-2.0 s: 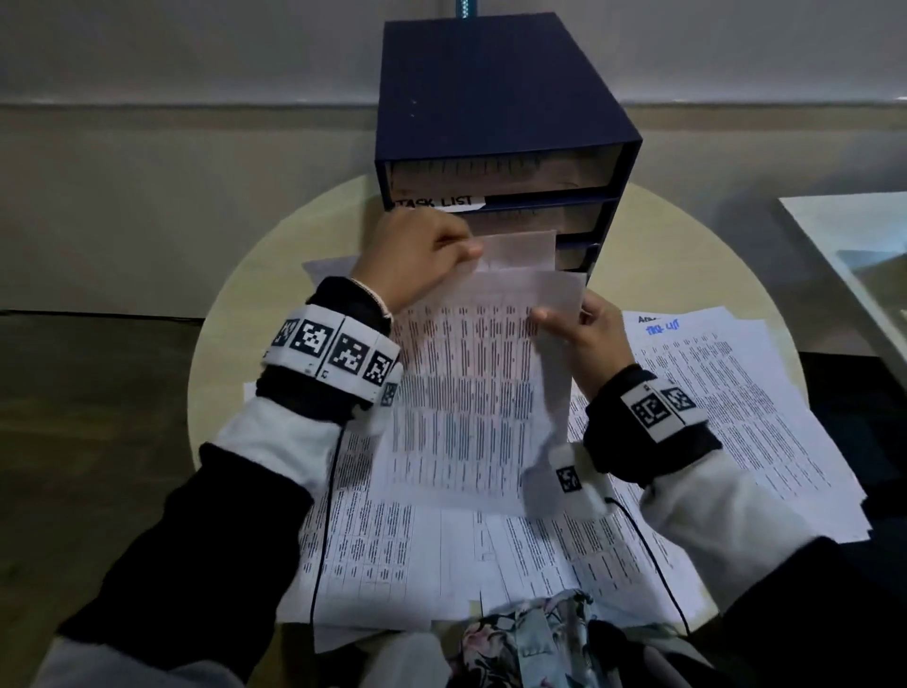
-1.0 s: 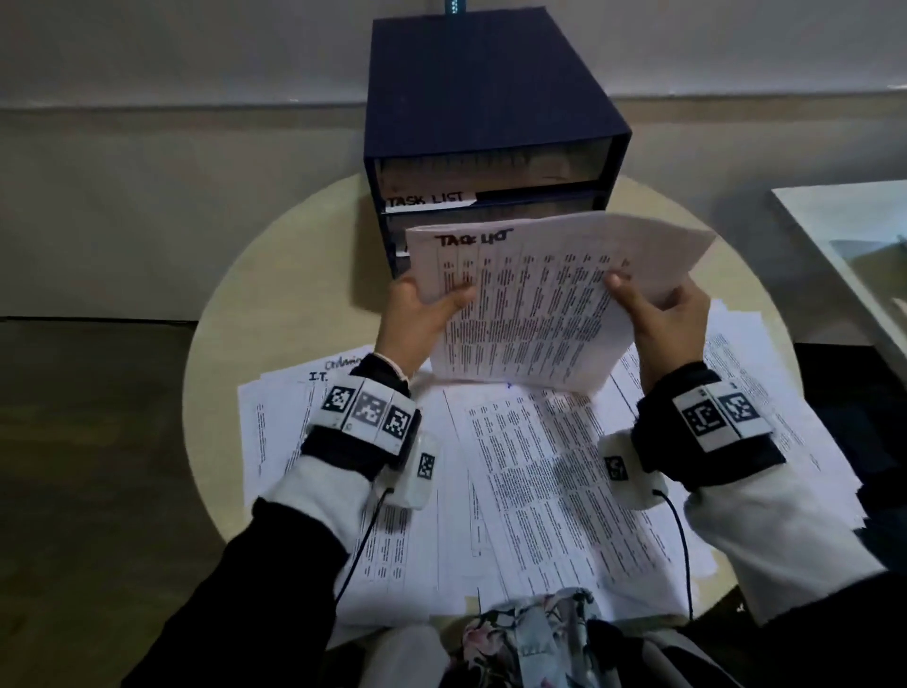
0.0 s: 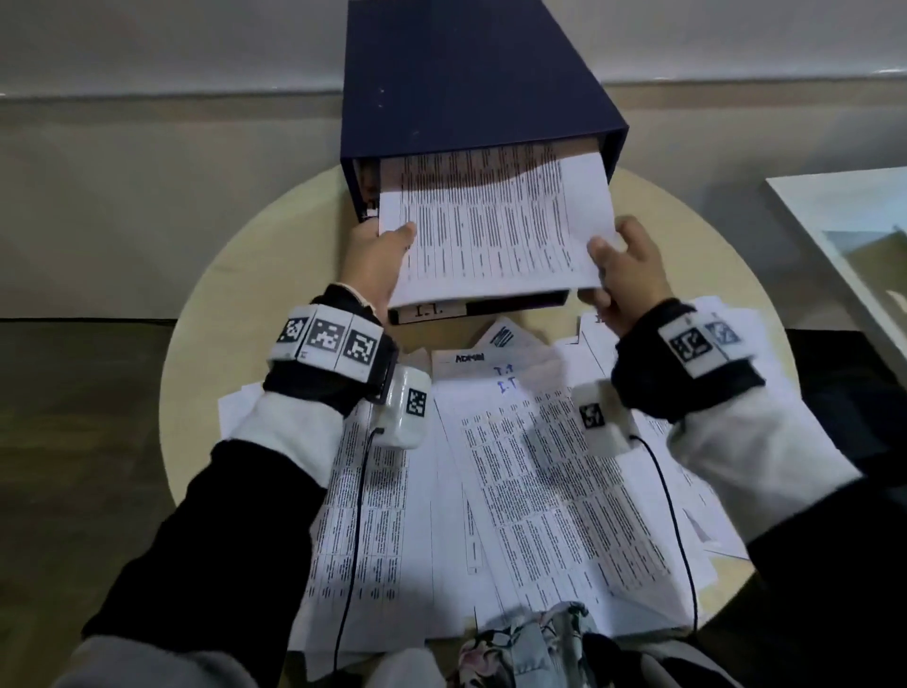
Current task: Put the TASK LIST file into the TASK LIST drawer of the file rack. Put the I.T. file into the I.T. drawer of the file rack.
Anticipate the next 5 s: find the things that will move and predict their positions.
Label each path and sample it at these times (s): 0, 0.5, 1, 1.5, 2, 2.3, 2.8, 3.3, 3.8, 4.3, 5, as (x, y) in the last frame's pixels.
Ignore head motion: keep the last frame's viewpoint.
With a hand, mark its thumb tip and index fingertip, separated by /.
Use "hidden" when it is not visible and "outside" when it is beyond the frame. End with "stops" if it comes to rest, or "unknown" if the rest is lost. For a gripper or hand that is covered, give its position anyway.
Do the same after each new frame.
TASK LIST papers with black heading: (493, 213) (485, 171) hidden hidden hidden hidden hidden hidden hidden hidden hidden
I.T. papers with blue heading: (556, 489) (556, 489) (556, 489) (556, 489) (556, 489) (558, 488) (562, 489) (551, 486) (548, 484) (537, 421) (541, 308)
left hand: (416, 222)/(410, 224) (401, 176)/(392, 193) (448, 216)/(416, 201) (462, 273)/(434, 207) (501, 446)/(470, 381) (493, 412)/(494, 376) (507, 380)/(505, 385) (484, 388)/(481, 375) (483, 373)/(492, 380) (499, 336)/(487, 343) (497, 284)/(470, 259)
right hand: (595, 244)/(596, 239) (565, 176)/(563, 150) (563, 167)/(558, 175) (565, 208)/(565, 188) (570, 403)/(575, 380) (559, 407)/(593, 360) (579, 392)/(606, 350) (607, 424)/(606, 414) (592, 412)/(590, 396) (618, 366)/(612, 349) (618, 267)/(641, 247)

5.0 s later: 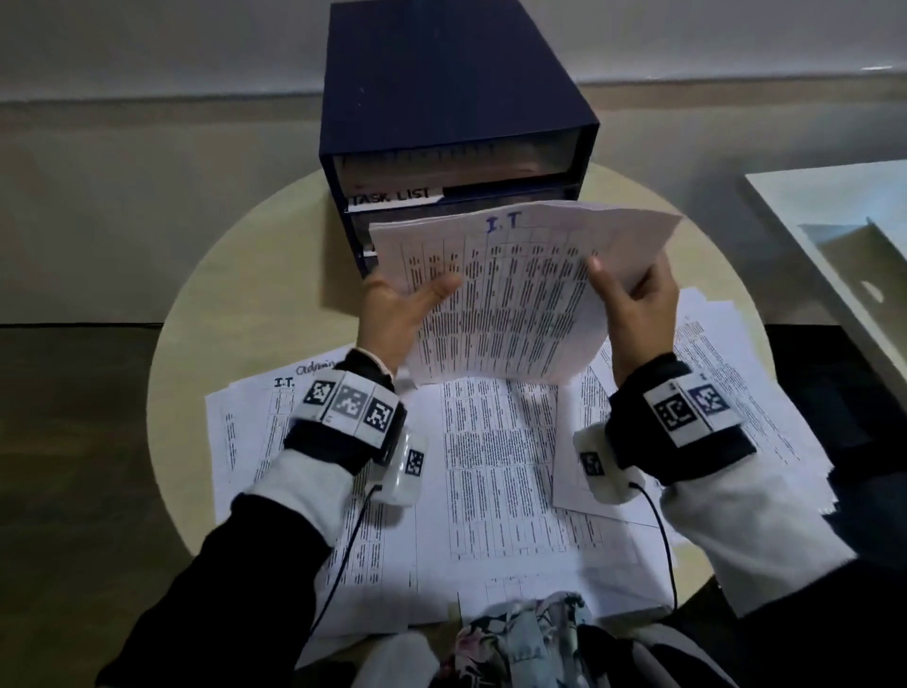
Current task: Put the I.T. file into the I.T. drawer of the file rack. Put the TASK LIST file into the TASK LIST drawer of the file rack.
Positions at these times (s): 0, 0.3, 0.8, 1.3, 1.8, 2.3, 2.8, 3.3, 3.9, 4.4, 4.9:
I.T. papers with blue heading: (513, 295) (503, 299) (471, 396) (463, 341) (455, 290) hidden hidden hidden hidden hidden hidden
TASK LIST sheet with blue heading: (701, 376) (701, 376) (701, 376) (701, 376) (701, 376) (701, 376) (701, 376) (657, 408) (643, 408) (525, 335) (466, 281)
left hand: (471, 273)/(447, 250) (437, 249)/(425, 241) (411, 356)/(403, 355) (402, 299)/(407, 309) (404, 308)/(400, 320) (409, 304)/(410, 304) (477, 325)/(490, 319) (604, 360)/(611, 358) (601, 365)/(588, 362) (469, 307)/(466, 308) (375, 231)/(367, 248)
right hand: (588, 256)/(610, 236) (597, 242)/(609, 237) (551, 378)/(544, 362) (542, 384)/(533, 366) (533, 296)/(523, 282) (523, 293)/(513, 287) (572, 314)/(570, 306) (661, 376)/(648, 369) (647, 364)/(655, 351) (608, 316)/(598, 307) (544, 302)/(536, 293)

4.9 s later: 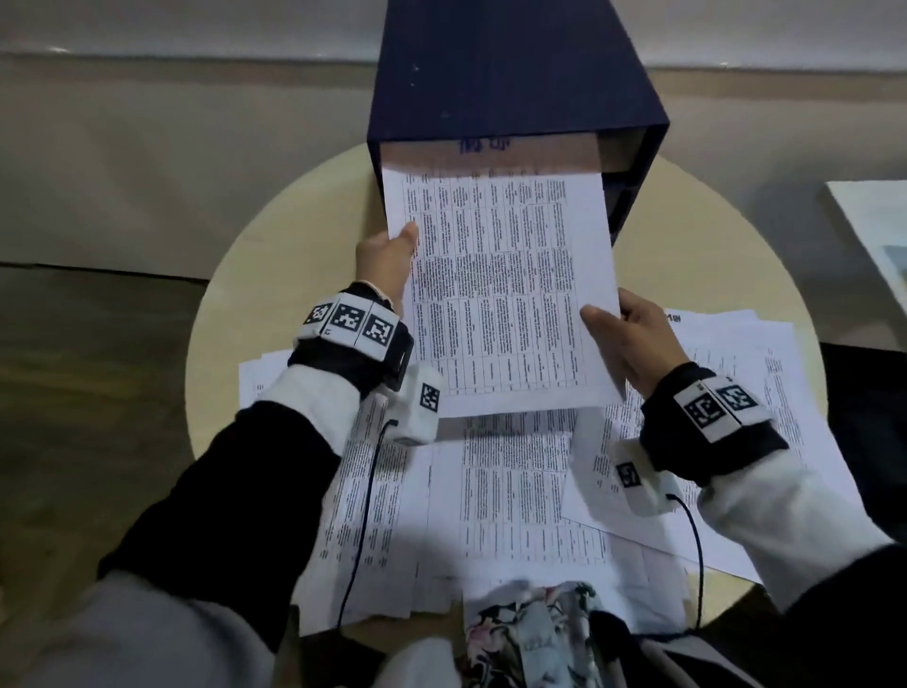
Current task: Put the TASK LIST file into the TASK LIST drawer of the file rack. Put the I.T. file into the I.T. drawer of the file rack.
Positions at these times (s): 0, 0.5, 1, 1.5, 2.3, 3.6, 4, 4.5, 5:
TASK LIST sheet with blue heading: (503, 277) (509, 185) hidden hidden hidden hidden hidden hidden hidden
I.T. papers with black heading: (361, 489) (361, 489) (361, 489) (361, 489) (361, 489) (382, 428) (422, 307) (487, 274) (520, 439)
Admin papers with cursive heading: hidden hidden hidden hidden hidden hidden hidden (481, 161) (543, 380)
left hand: (416, 221)/(406, 235) (410, 192)/(423, 200) (447, 199)/(433, 179) (450, 249)/(440, 206) (455, 355)/(466, 334) (461, 326)/(454, 334) (481, 248)/(432, 184) (421, 176)/(372, 156) (475, 353)/(472, 351)
right hand: (583, 311)/(576, 301) (596, 198)/(588, 179) (594, 159)/(592, 156) (584, 197)/(589, 186) (515, 414)/(538, 339) (466, 392)/(496, 358) (507, 289)/(500, 293) (609, 203)/(606, 215) (629, 375)/(623, 376)

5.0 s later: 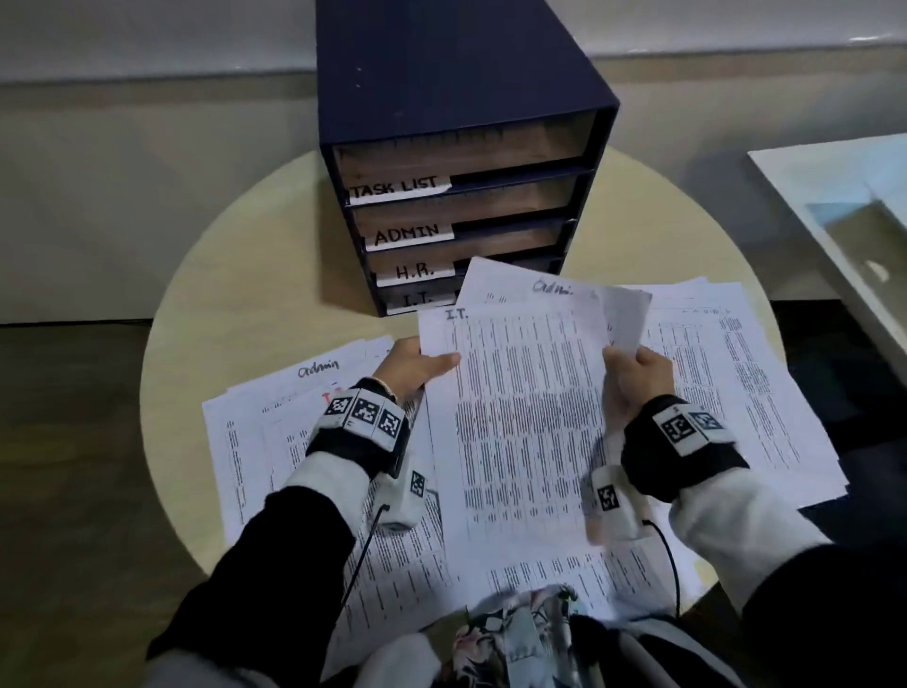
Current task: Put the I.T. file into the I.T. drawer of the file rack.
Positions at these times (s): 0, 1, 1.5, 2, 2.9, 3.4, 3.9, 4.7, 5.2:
I.T. papers with black heading: (522, 433) (466, 473) (507, 437) (571, 386) (583, 255) (519, 333) (480, 362) (435, 245) hidden
Admin papers with cursive heading: (546, 369) (523, 503) stops
left hand: (458, 354)/(453, 353) (423, 363)/(424, 372) (453, 371)/(450, 370) (523, 320)/(526, 318) (438, 171)/(416, 148) (430, 271)/(417, 267) (413, 342)/(415, 338) (413, 315)/(417, 313) (421, 308)/(426, 305)
right hand: (609, 353)/(604, 355) (581, 384)/(589, 353) (581, 324)/(576, 304) (554, 256)/(541, 257) (617, 206)/(639, 183) (597, 256)/(612, 248) (564, 361)/(566, 343) (534, 296)/(535, 273) (527, 283)/(513, 280)

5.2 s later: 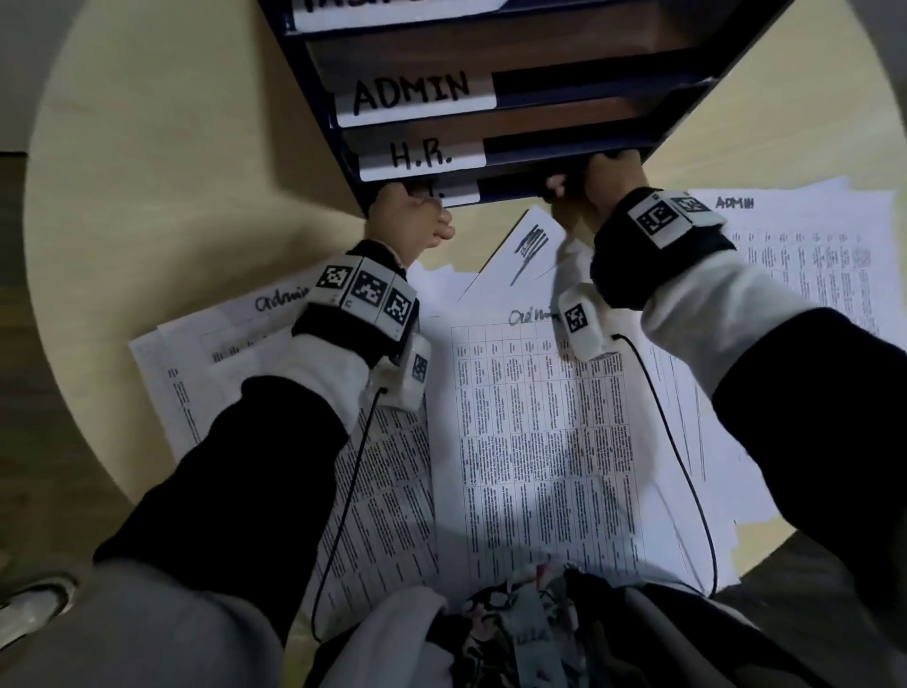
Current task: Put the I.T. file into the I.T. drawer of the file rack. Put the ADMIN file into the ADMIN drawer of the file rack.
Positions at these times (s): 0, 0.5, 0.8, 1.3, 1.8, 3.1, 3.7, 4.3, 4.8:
Admin papers with cursive heading: (541, 440) (541, 440) (541, 440) (544, 452) (546, 441) (606, 284) (610, 264) (612, 235) (522, 239)
left hand: (430, 209)/(439, 212) (469, 274)/(479, 269) (477, 326)/(473, 300) (473, 304)/(494, 351) (456, 360)/(458, 349) (479, 183)/(463, 133) (509, 262)/(477, 221) (525, 249)/(457, 204) (393, 189)/(382, 176)
right hand: (587, 173)/(569, 169) (608, 231)/(598, 220) (600, 325)/(595, 311) (623, 382)/(630, 374) (624, 381)/(633, 384) (837, 229)/(866, 153) (778, 289)/(786, 262) (777, 250)/(807, 247) (656, 334)/(658, 304)

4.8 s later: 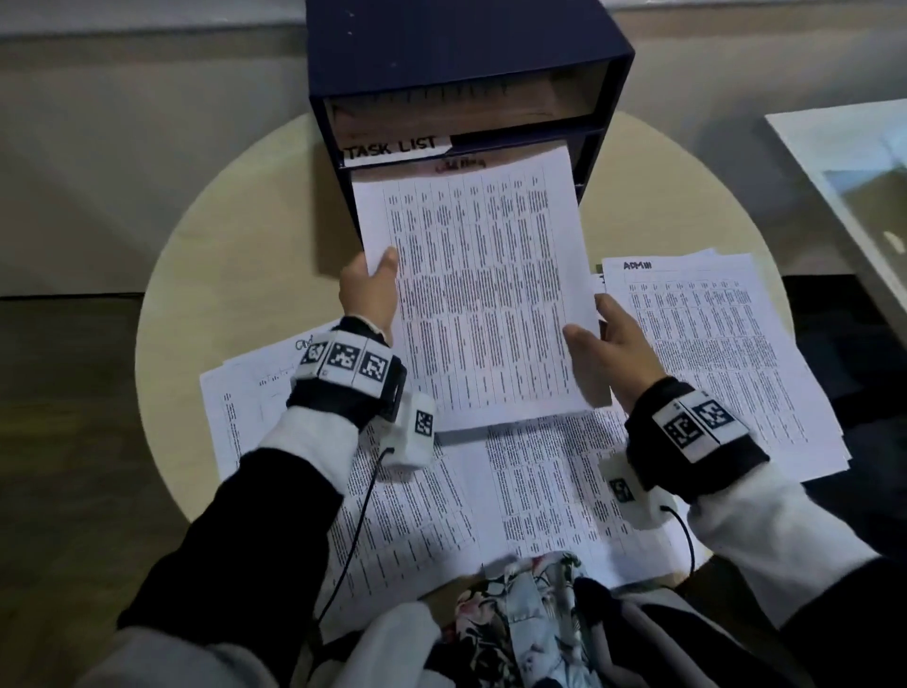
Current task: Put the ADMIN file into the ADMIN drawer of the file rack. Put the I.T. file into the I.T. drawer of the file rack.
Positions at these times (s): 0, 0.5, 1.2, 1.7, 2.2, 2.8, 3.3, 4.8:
Admin papers with cursive heading: (479, 284) (478, 204) hidden hidden hidden hidden hidden hidden
I.T. sheet with small black heading: (553, 475) (553, 475) (553, 475) (553, 475) (553, 475) (553, 475) (564, 453) (471, 293)
left hand: (390, 245)/(384, 244) (388, 220)/(396, 212) (426, 224)/(398, 199) (406, 310)/(367, 268) (377, 375)/(334, 332) (412, 315)/(404, 304) (505, 396)/(489, 326) (426, 305)/(407, 307)
right hand: (566, 324)/(564, 305) (573, 235)/(556, 216) (540, 160)/(544, 165) (525, 210)/(531, 200) (463, 404)/(465, 375) (506, 392)/(508, 358) (518, 400)/(544, 338) (542, 250)/(538, 243)

